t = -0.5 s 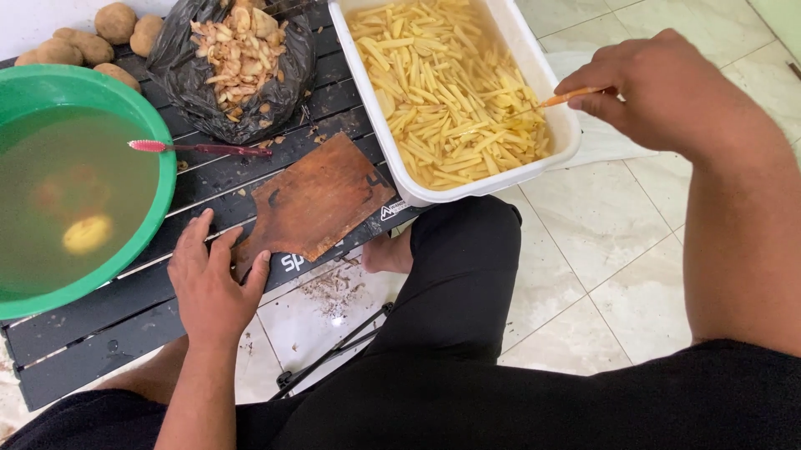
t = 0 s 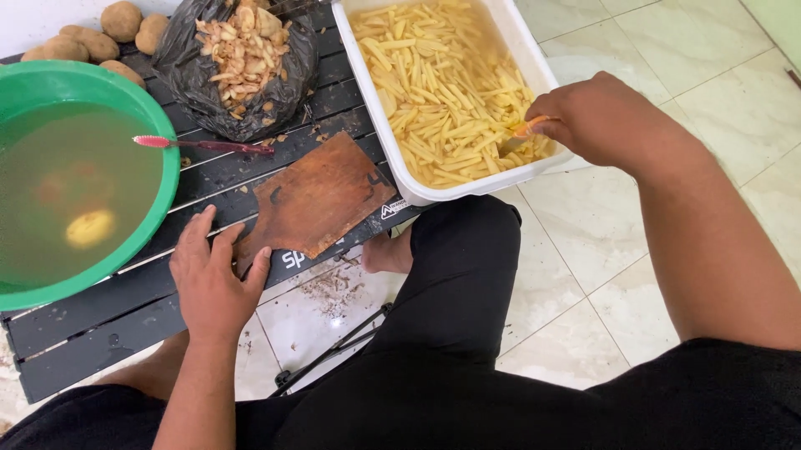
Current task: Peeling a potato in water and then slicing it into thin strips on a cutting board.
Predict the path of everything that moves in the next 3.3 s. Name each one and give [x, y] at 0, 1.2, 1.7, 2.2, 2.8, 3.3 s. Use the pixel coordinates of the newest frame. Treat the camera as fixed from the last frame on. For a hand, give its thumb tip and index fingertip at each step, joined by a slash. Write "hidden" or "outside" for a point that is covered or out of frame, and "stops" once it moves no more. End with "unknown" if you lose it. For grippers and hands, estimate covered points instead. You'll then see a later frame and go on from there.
knife with orange handle: [523, 131] hidden [482, 116] [467, 56] [497, 31] [333, 142]
left hand: [264, 251]/[240, 228] [263, 248]/[239, 229] [266, 251]/[241, 228] [267, 251]/[243, 228] [268, 249]/[245, 227] [155, 243]/[133, 264]

